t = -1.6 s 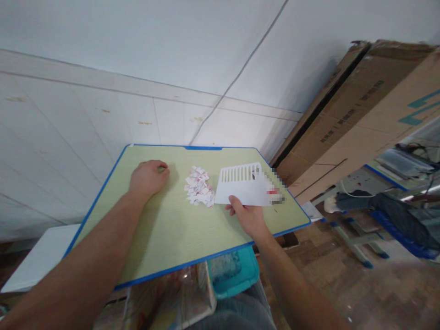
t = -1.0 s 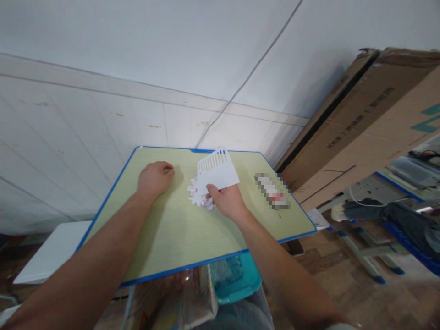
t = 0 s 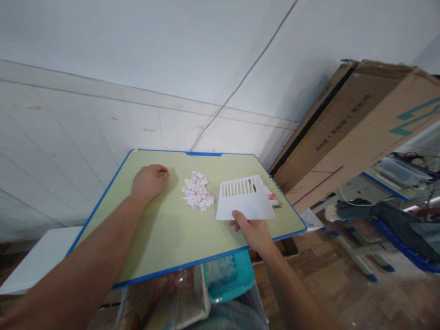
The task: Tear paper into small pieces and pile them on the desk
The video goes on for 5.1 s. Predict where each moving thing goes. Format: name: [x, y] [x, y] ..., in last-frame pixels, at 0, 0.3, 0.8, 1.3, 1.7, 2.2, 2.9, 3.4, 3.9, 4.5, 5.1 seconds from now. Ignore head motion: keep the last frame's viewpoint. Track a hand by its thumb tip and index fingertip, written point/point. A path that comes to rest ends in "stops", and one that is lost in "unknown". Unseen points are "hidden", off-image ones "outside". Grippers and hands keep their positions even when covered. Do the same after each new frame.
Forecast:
white slotted plastic scraper: [245, 200] [245, 201] [236, 206] [221, 221] [219, 223] [221, 221] [219, 223] [224, 220] [247, 184] [242, 185] [242, 191]
right hand: [231, 209]/[235, 223] [233, 211]/[234, 223] [223, 220]/[225, 233] [209, 238]/[213, 249] [208, 241]/[214, 253] [210, 239]/[213, 252] [208, 241]/[211, 250] [213, 238]/[215, 251] [235, 194]/[234, 202] [230, 195]/[230, 201] [229, 198]/[230, 209]

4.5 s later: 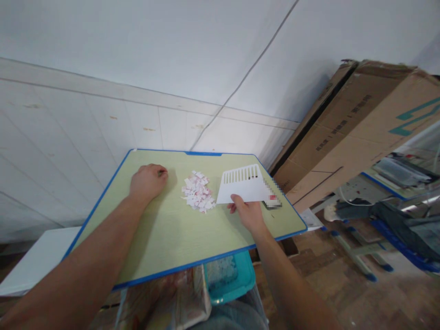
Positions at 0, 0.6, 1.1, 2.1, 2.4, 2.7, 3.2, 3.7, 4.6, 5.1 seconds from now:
white slotted plastic scraper: [243, 185] [243, 192] [246, 191] [247, 217] [246, 218] [249, 213] [233, 185] [231, 193] [238, 202] [244, 217]
small paper scrap: hidden hidden [217, 206] [220, 255] hidden hidden hidden hidden hidden hidden
small paper scrap: hidden hidden hidden hidden hidden hidden hidden hidden [208, 223] [212, 249]
right hand: [230, 195]/[231, 202] [229, 198]/[230, 210] [232, 198]/[234, 211] [237, 232]/[243, 243] [236, 233]/[242, 242] [239, 224]/[242, 236] [221, 195]/[221, 205] [220, 205]/[221, 216] [227, 214]/[230, 230] [229, 230]/[239, 251]

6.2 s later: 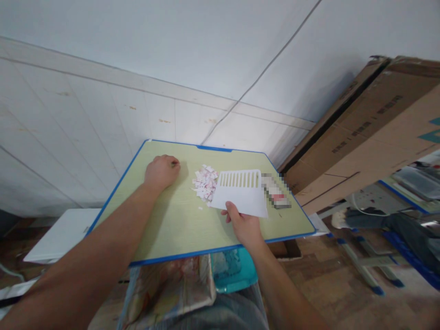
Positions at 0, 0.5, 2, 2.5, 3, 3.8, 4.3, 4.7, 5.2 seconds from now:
white slotted plastic scraper: [240, 192] [243, 201] [248, 208] [244, 213] [250, 212] [256, 208] [255, 191] [253, 176] [222, 162]
small paper scrap: [209, 204] [210, 213] [216, 229] [213, 241] [220, 241] hidden hidden hidden hidden
left hand: [176, 165]/[179, 165] [176, 164]/[178, 165] [176, 164]/[178, 165] [176, 164]/[178, 166] [176, 164]/[179, 166] [174, 162]/[176, 164] [169, 173]/[168, 170] [167, 172]/[167, 171] [168, 156]/[168, 158]
right hand: [226, 200]/[226, 215] [229, 210]/[231, 225] [237, 219]/[238, 236] [232, 228]/[239, 243] [239, 227]/[247, 240] [248, 221]/[251, 230] [248, 197]/[250, 199] [247, 184]/[246, 185] [218, 173]/[216, 176]

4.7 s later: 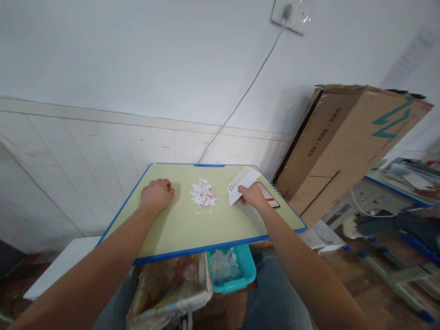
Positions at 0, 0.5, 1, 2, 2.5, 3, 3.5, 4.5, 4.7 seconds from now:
white slotted plastic scraper: [243, 183] [214, 174] [197, 180] [233, 191] [243, 206] [240, 210] [242, 206] [244, 196] [246, 195]
narrow paper scrap: [209, 212] [209, 212] [209, 212] [208, 213] [218, 235] [221, 243] hidden hidden hidden
left hand: [169, 188]/[169, 188] [170, 175]/[170, 178] [173, 176]/[174, 177] stops
right hand: [238, 192]/[237, 192] [211, 184]/[210, 186] [195, 190]/[194, 191] [223, 203]/[226, 218] [232, 217]/[240, 233] [234, 218]/[241, 233] [234, 213]/[241, 230] [232, 202]/[235, 217] [233, 200]/[235, 214]

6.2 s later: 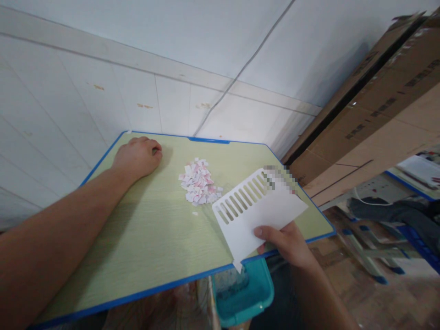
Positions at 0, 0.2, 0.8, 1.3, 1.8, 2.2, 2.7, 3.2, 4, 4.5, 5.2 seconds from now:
white slotted plastic scraper: [256, 210] [256, 207] [265, 192] [271, 192] [267, 196] [269, 194] [267, 197] [265, 202] [275, 192] [266, 188] [266, 202]
small paper scrap: hidden hidden [221, 210] [226, 211] [226, 223] [227, 229] [232, 235] [234, 243] hidden hidden hidden
small paper scrap: hidden hidden hidden hidden hidden hidden hidden hidden [225, 201] [226, 214] [232, 244]
right hand: [249, 227]/[258, 238] [249, 225]/[259, 236] [250, 205]/[254, 223] [253, 203]/[252, 218] [253, 207]/[254, 225] [253, 207]/[254, 224] [253, 211]/[254, 227] [251, 217]/[257, 235] [259, 203]/[259, 219] [248, 199]/[249, 213] [252, 219]/[260, 238]

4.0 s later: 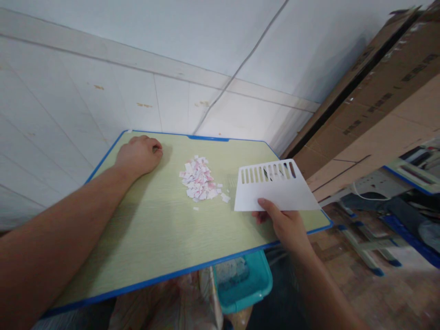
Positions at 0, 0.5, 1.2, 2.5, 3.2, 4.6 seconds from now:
white slotted plastic scraper: [273, 187] [264, 183] [264, 197] [269, 204] [271, 199] [266, 190]
small paper scrap: [225, 197] [225, 209] [232, 237] [239, 249] hidden hidden
small paper scrap: hidden hidden hidden hidden [226, 196] [225, 214]
right hand: [257, 198]/[258, 213] [247, 194]/[248, 208] [251, 213]/[258, 231] [258, 219]/[266, 231] [257, 212]/[263, 233] [253, 200]/[253, 219]

